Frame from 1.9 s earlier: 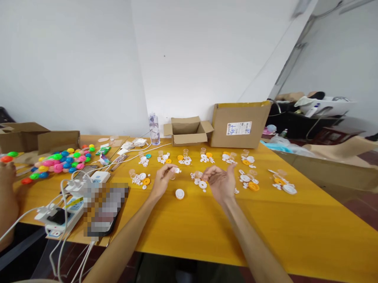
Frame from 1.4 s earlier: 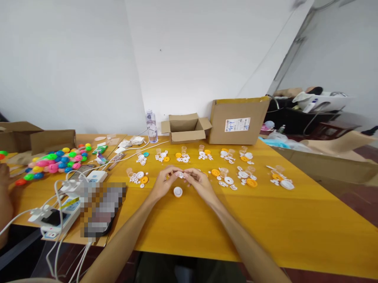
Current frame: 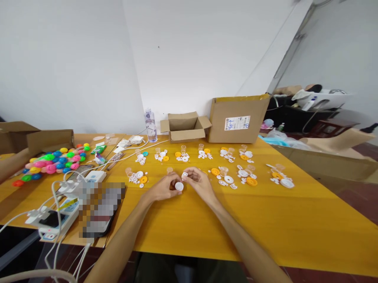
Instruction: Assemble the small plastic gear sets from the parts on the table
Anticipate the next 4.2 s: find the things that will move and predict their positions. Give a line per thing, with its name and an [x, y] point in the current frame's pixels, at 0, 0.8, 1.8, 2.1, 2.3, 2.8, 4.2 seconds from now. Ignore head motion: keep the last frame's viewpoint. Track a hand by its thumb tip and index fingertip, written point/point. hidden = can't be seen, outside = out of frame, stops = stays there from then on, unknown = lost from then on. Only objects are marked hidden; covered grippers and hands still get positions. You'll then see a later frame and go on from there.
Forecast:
small white gear cluster: [185, 175] [182, 180] [180, 184] stops
right hand: [182, 178]/[184, 174] [180, 180]/[179, 181] [179, 182]/[176, 185] stops

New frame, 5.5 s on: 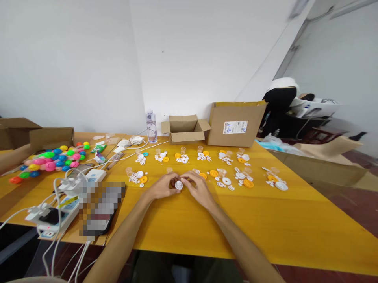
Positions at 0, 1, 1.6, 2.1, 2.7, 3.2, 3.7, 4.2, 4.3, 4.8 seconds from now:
round white and orange gear base: [178, 186] [179, 186] [179, 186] [179, 186] [179, 187] [179, 186] [179, 186] [176, 175] stops
clear plastic cup cover: [169, 171] [169, 172] [177, 173] [180, 180] [179, 180] [179, 181] [179, 183] [180, 175] stops
left hand: [179, 192]/[180, 186] [170, 174]/[173, 170] [180, 177]/[180, 171] [181, 184]/[183, 179] [182, 184]/[182, 180] [182, 186]/[182, 182] [182, 190]/[181, 182] [182, 182]/[177, 174] [180, 179]/[176, 172] [179, 176]/[177, 174]
right hand: [181, 179]/[179, 182] [181, 176]/[181, 185] [184, 174]/[184, 184] [183, 174]/[184, 184] [185, 173]/[182, 180] [183, 176]/[180, 181] [179, 183]/[177, 182] [182, 177]/[180, 174] stops

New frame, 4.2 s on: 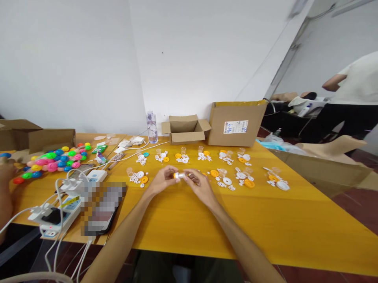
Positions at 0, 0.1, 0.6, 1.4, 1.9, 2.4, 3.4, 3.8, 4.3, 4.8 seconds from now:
left hand: [182, 182]/[178, 174] [181, 179]/[177, 172] [180, 176]/[177, 174] [179, 172]/[177, 177] [180, 176]/[178, 173] [181, 178]/[179, 173] [181, 180]/[181, 173] [181, 181]/[182, 173] [183, 184]/[184, 176] [181, 175]/[181, 175]
right hand: [183, 177]/[181, 174] [183, 177]/[181, 174] [182, 179]/[180, 175] [181, 179]/[178, 176] [182, 178]/[180, 176] [183, 176]/[180, 177] [181, 177]/[180, 184] [184, 175]/[181, 181] [181, 179]/[179, 181] [178, 182]/[181, 178]

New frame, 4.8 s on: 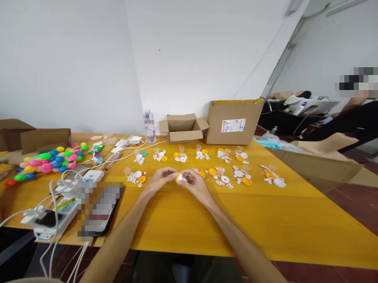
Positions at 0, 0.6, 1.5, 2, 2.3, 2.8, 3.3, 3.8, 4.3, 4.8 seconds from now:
left hand: [179, 175]/[179, 174] [179, 176]/[180, 175] [180, 179]/[180, 176] [180, 181]/[181, 175] stops

